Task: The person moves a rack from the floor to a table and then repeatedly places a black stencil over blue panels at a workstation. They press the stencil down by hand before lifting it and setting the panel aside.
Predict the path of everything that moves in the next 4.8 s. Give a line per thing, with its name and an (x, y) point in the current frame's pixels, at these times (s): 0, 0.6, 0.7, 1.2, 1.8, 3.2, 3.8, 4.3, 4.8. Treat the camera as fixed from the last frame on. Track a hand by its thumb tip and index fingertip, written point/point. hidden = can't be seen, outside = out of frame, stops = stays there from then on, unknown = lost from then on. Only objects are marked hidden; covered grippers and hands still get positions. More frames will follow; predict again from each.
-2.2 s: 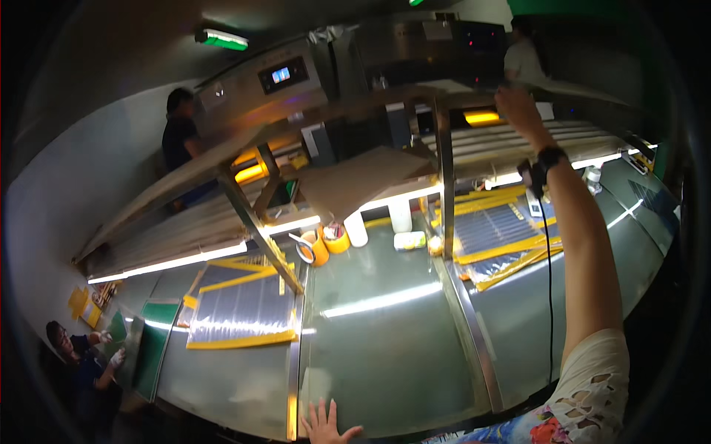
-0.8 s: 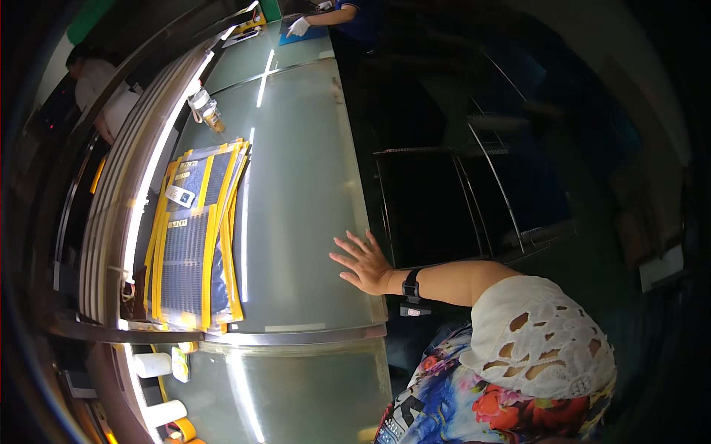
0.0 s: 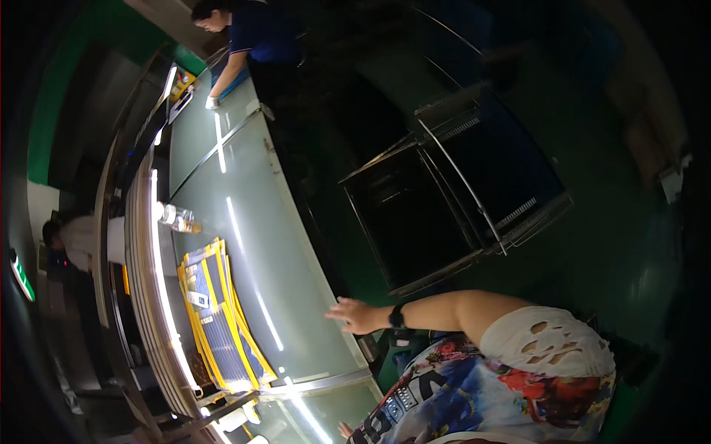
metal rack full of dark panels: (411, 220) (411, 220) (411, 220) (411, 220) (401, 221) (399, 244) (389, 226) (431, 211) (580, 186)
left hand: (304, 403)/(294, 399) (348, 266)/(350, 265) (376, 279)/(374, 280) (335, 298)/(320, 281) (354, 249)/(354, 262) (344, 276)/(354, 276) (324, 286)/(339, 287) (393, 303)/(379, 279) (518, 228)/(526, 205)
right hand: (344, 329)/(326, 313) (458, 272)/(458, 273) (474, 282)/(473, 283) (472, 299)/(470, 299) (448, 235)/(453, 230) (465, 236)/(459, 238) (492, 231)/(485, 244) (559, 250)/(550, 261) (610, 280)/(604, 280)

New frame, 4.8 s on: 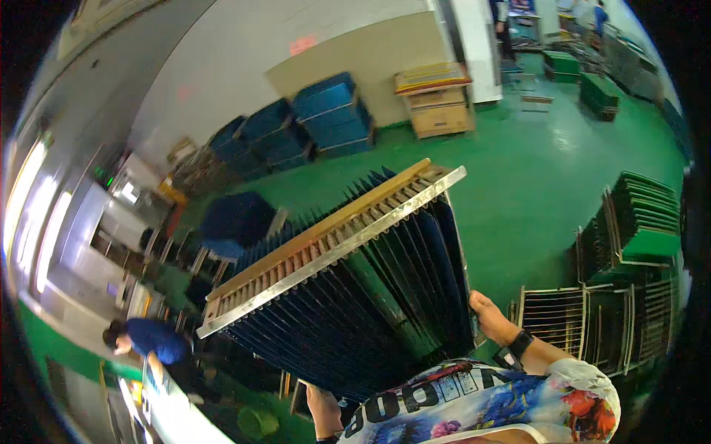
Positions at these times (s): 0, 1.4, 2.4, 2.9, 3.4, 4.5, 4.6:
metal rack full of dark panels: (350, 300) (504, 102) (575, 70) (580, 62) (574, 58) (545, 43) (544, 44)
left hand: (321, 387)/(312, 370) (456, 110)/(464, 121) (541, 71)/(545, 78) (550, 63)/(554, 70) (549, 58)/(553, 64) (538, 45)/(541, 51) (538, 48)/(541, 52)
right hand: (470, 295)/(463, 305) (559, 144)/(554, 149) (602, 98)/(600, 101) (601, 81)/(600, 83) (598, 75)/(597, 77) (563, 50)/(561, 52) (562, 50)/(559, 52)

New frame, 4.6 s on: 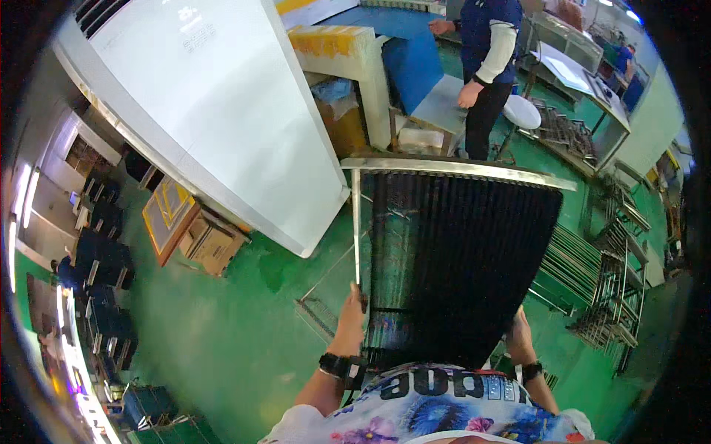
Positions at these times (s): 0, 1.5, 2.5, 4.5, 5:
metal rack full of dark panels: (450, 266) (296, 290) (370, 264) (422, 253) (422, 253)
empty slotted metal rack: (331, 302) (331, 302) (331, 302) (274, 333) (443, 278)
left hand: (354, 287)/(369, 297) (287, 378)/(288, 368) (349, 299)/(359, 298) (198, 341)/(192, 338) (395, 249)/(380, 252)
right hand: (514, 313)/(511, 300) (377, 253)/(377, 267) (409, 237)/(412, 245) (516, 351)/(517, 351) (527, 336)/(521, 335)

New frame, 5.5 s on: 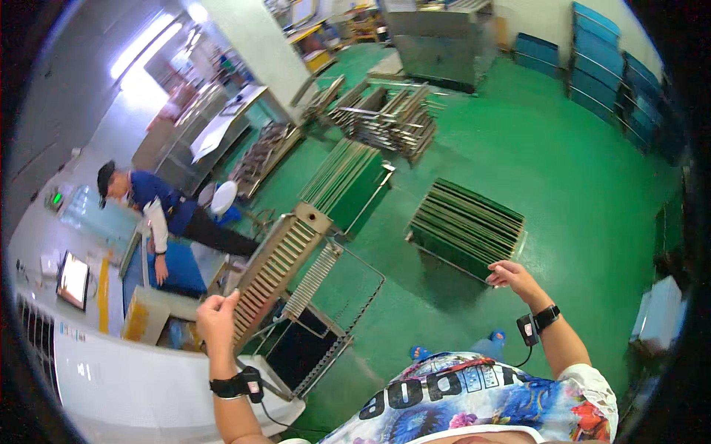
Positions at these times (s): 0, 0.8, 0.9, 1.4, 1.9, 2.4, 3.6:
empty slotted metal rack: (306, 300) (564, 149) (582, 139) (551, 120) (512, 158) (499, 156) (497, 172)
left hand: (233, 295)/(229, 309) (538, 89)/(530, 101) (553, 88)/(546, 98) (526, 114)/(520, 122) (533, 198)/(531, 203) (528, 203)/(522, 206) (602, 382)/(599, 390)
right hand: (498, 269)/(490, 270) (615, 268)/(608, 267) (619, 267)/(612, 266) (627, 285)/(626, 286) (656, 271)/(653, 269) (660, 236)/(658, 245) (541, 223)/(542, 221)

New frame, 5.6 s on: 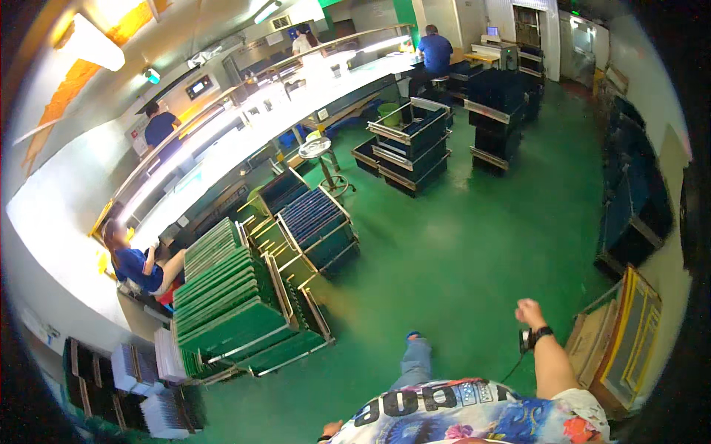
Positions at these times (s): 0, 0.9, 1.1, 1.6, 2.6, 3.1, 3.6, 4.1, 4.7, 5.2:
left hand: (347, 428)/(342, 424) (355, 285)/(351, 289) (347, 261)/(343, 267) (308, 191)/(310, 196) (303, 153)/(302, 158) (353, 140)/(352, 146) (381, 143)/(381, 151) (380, 152)/(381, 151) (383, 144)/(381, 149) (393, 139)/(391, 144)
right hand: (521, 302)/(517, 305) (480, 188)/(480, 191) (430, 146)/(431, 149) (429, 141)/(431, 145) (431, 149)/(434, 152) (433, 149)/(435, 153) (434, 144)/(435, 147) (435, 144)/(436, 148) (435, 142)/(436, 145) (435, 137)/(437, 141)

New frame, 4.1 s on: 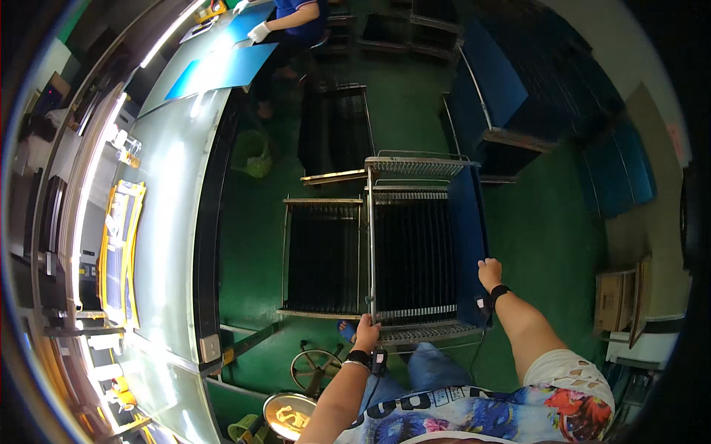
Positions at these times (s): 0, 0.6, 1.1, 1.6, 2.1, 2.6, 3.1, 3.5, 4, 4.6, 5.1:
slotted metal rack with handles: (427, 246) (426, 247) (426, 250) (420, 248) (408, 261) (408, 261) (408, 261) (408, 261) (408, 261) (426, 245) (460, 244)
blue rectangular panel: (470, 239) (470, 239) (473, 241) (510, 240) (340, 258) (159, 341) (171, 329) (169, 295) (167, 285) stops
blue rectangular panel: hidden hidden hidden (468, 238) (468, 238) (468, 238) (468, 238) (468, 238) (468, 238) (495, 236) (590, 269)
left hand: (381, 324)/(376, 317) (380, 312)/(373, 312) (383, 284)/(378, 286) (377, 272)/(368, 271) (287, 345)/(323, 327) (207, 390)/(210, 384) (196, 380)/(202, 374) (178, 357)/(185, 369) (321, 296)/(311, 288) (378, 283)/(376, 288) (434, 267)/(429, 281)
right hand: (479, 261)/(483, 267) (481, 261)/(486, 267) (488, 260)/(491, 263) (542, 262)/(541, 272) (400, 247)/(394, 235) (285, 303)/(282, 304) (398, 296)/(392, 296) (436, 296)/(433, 298) (480, 257)/(488, 257) (507, 262)/(513, 270) (589, 306)/(589, 312)

